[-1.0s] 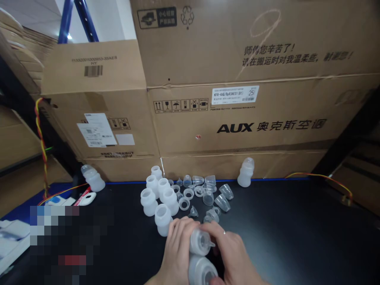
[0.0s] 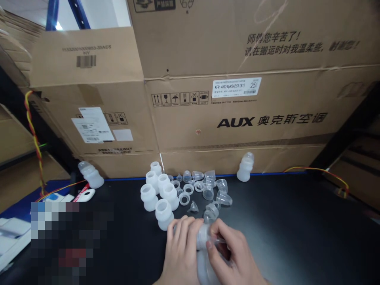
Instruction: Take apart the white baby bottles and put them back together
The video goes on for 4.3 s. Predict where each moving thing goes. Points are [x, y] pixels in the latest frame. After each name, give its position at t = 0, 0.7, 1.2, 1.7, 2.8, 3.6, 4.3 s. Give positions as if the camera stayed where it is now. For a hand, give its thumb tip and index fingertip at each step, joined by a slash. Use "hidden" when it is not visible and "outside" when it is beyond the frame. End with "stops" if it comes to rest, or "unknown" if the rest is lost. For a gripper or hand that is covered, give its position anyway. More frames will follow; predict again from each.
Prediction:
white baby bottle: [203, 237] [208, 239] [205, 235] [205, 224] [203, 232] stops
white baby bottle: [205, 268] [209, 274] [207, 270] [210, 254] [210, 266] [204, 261] [204, 261]
clear silicone nipple: [216, 239] [219, 240] hidden hidden [242, 221] hidden hidden
translucent screw collar: [210, 237] [213, 236] [211, 232] [210, 218] [207, 226] [205, 224] [208, 226]
translucent screw collar: hidden hidden hidden [214, 251] [215, 261] [208, 257] hidden
left hand: [196, 246]/[202, 223] [200, 251]/[206, 224] [203, 254]/[205, 223] [208, 258]/[204, 217] [206, 278]/[197, 218] [199, 271]/[199, 217] [199, 254]/[199, 213]
right hand: [209, 243]/[216, 249] [212, 237]/[229, 257] [218, 240]/[229, 279] [220, 225]/[234, 260] [239, 200]/[254, 224] [214, 220]/[207, 211] [205, 236]/[201, 213]

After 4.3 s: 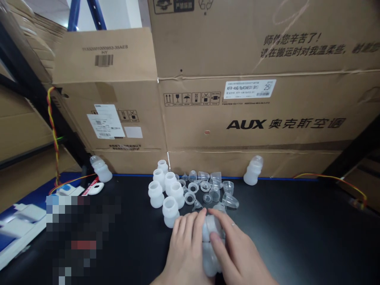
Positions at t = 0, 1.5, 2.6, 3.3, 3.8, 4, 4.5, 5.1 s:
white baby bottle: [208, 230] [213, 224] [209, 238] [214, 216] [209, 228] [208, 230] [203, 245] [214, 212]
white baby bottle: [210, 260] [214, 255] [213, 273] [206, 252] [208, 253] [209, 258] [210, 253] [212, 249]
translucent screw collar: [214, 226] [217, 221] hidden [236, 230] [238, 242] [237, 242] [233, 255] hidden
left hand: [204, 253]/[206, 212] [206, 245]/[208, 213] [213, 274]/[215, 262] [196, 238]/[197, 233] [189, 235]/[183, 211] [190, 240]/[178, 210] [183, 248]/[191, 233] [190, 267]/[179, 224]
right hand: [212, 235]/[208, 212] [212, 228]/[212, 210] [213, 220]/[209, 229] [229, 230]/[229, 221] [236, 245]/[230, 226] [232, 242]/[227, 227] [226, 256]/[221, 238] [234, 209]/[230, 223]

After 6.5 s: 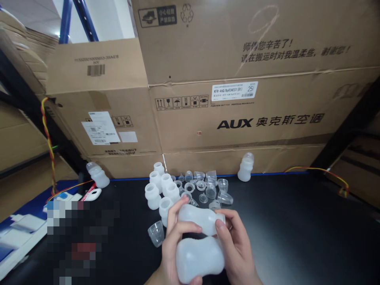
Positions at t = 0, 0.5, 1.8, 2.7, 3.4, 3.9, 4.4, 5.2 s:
white baby bottle: [200, 219] [201, 217] [194, 222] [197, 227] [197, 225] [188, 209] [200, 206] [201, 205]
white baby bottle: [200, 258] [199, 249] [194, 248] [200, 259] [198, 254] [190, 235] [191, 235] [188, 232]
translucent screw collar: [220, 222] [223, 221] hidden [223, 237] [209, 224] [228, 211] [227, 205] hidden
left hand: [200, 273]/[197, 232] [191, 242]/[187, 204] [182, 210]/[185, 208] [168, 209]/[188, 206] [185, 232]/[192, 216] [179, 199]/[192, 213] [185, 205]/[198, 214] [185, 205]/[196, 216]
right hand: [218, 222]/[216, 219] [221, 224]/[216, 214] [205, 249]/[209, 228] [216, 240]/[215, 221] [204, 225]/[202, 223] [223, 216]/[223, 199] [229, 190]/[222, 186] [238, 203]/[227, 181]

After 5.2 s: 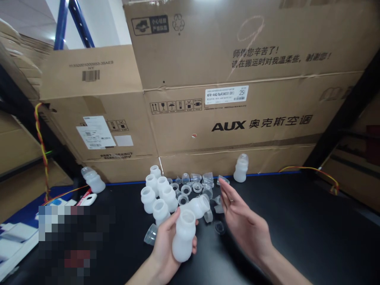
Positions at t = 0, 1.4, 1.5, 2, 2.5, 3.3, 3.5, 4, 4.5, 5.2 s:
white baby bottle: [197, 207] [178, 221] [136, 199] [121, 186] [128, 184] [133, 179] stops
white baby bottle: [184, 235] [196, 252] [158, 222] [132, 184] [138, 187] stops
white baby bottle: [240, 170] [240, 170] [240, 170] [240, 170] [243, 170] [244, 170] [249, 169] [214, 218] [201, 245] [204, 256]
clear bottle cap: [243, 159] [243, 159] [243, 159] [243, 159] [245, 159] [245, 160] [252, 156] [184, 208] hidden hidden
translucent screw collar: hidden hidden hidden hidden hidden hidden hidden [188, 208] [193, 226] [200, 255]
left hand: [181, 207]/[192, 219] [191, 256]/[187, 228] [167, 225]/[155, 206] [139, 186]/[129, 181] [144, 193]/[135, 184] [140, 193]/[132, 186] [129, 189]/[124, 183] [168, 218]/[172, 209] [179, 241]/[192, 230] [187, 256]/[196, 252]
right hand: [232, 204]/[222, 182] [222, 201]/[218, 187] [228, 190]/[229, 179] [237, 184]/[235, 174] [237, 186]/[236, 175] [237, 186]/[235, 175] [239, 183]/[238, 171] [213, 223]/[218, 217] [206, 242]/[196, 226] [210, 250]/[208, 242]

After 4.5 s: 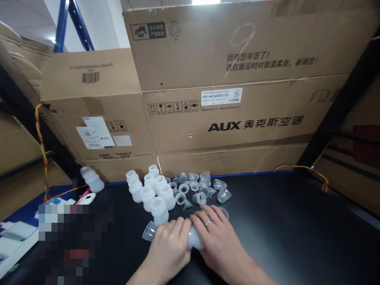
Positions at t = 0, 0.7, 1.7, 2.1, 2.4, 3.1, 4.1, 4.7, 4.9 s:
white baby bottle: [195, 237] [197, 247] [224, 196] [208, 213] [210, 216] [208, 237] [206, 219] [251, 184] [234, 195]
clear bottle cap: hidden hidden [194, 237] [197, 227] [198, 221] stops
clear silicone nipple: hidden hidden [229, 193] [209, 213] [205, 218] [194, 245] [194, 235] [187, 221] [188, 222]
translucent screw collar: [189, 224] [195, 250] [228, 194] [210, 213] [207, 218] [202, 243] [203, 221] [251, 179] [232, 191]
left hand: [176, 237]/[188, 227] [184, 252]/[192, 247] [194, 249]/[200, 227] [198, 243]/[201, 230] [194, 233]/[189, 203] [200, 249]/[192, 257] [191, 238]/[186, 257] [188, 228]/[188, 220] [185, 224]/[185, 210]
right hand: [201, 238]/[192, 223] [206, 245]/[204, 238] [225, 200]/[227, 192] [207, 225]/[208, 211] [206, 229]/[207, 213] [204, 251]/[200, 230] [212, 222]/[213, 206] [243, 183]/[260, 178] [240, 187]/[244, 193]

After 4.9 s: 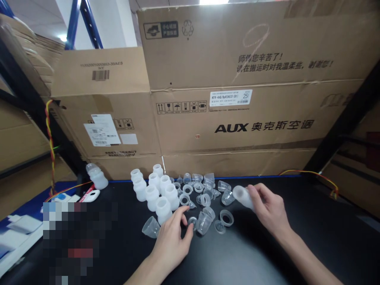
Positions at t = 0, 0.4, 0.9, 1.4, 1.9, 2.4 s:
white baby bottle: [245, 197] [236, 198] [229, 201] [231, 203] [232, 199] [230, 198]
translucent screw collar: [239, 193] [230, 195] [224, 198] [216, 210] stops
left hand: [190, 225]/[189, 210] [192, 226]/[192, 213] [191, 223]/[193, 226] [191, 225]/[191, 232] [190, 223]/[195, 225] [192, 224]/[194, 231]
right hand: [247, 189]/[250, 195] [229, 198]/[236, 197] [229, 197]/[232, 203] [232, 194]/[234, 206] [230, 195]/[231, 189] [231, 194]/[232, 186]

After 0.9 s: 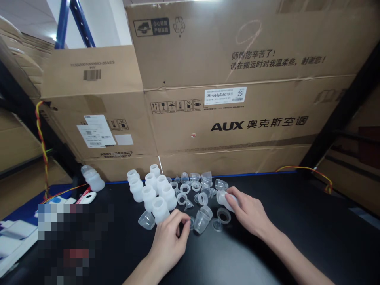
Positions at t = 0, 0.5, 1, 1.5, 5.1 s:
white baby bottle: [226, 199] [228, 201] [229, 197] [227, 196] [135, 229]
clear silicone nipple: [191, 224] [191, 228] [191, 227] [191, 227] [192, 216]
translucent screw collar: [220, 197] [213, 209] stops
right hand: [226, 196]/[229, 201] [229, 193]/[231, 204] [227, 193]/[228, 188] [227, 193]/[228, 185] [135, 230]/[123, 220]

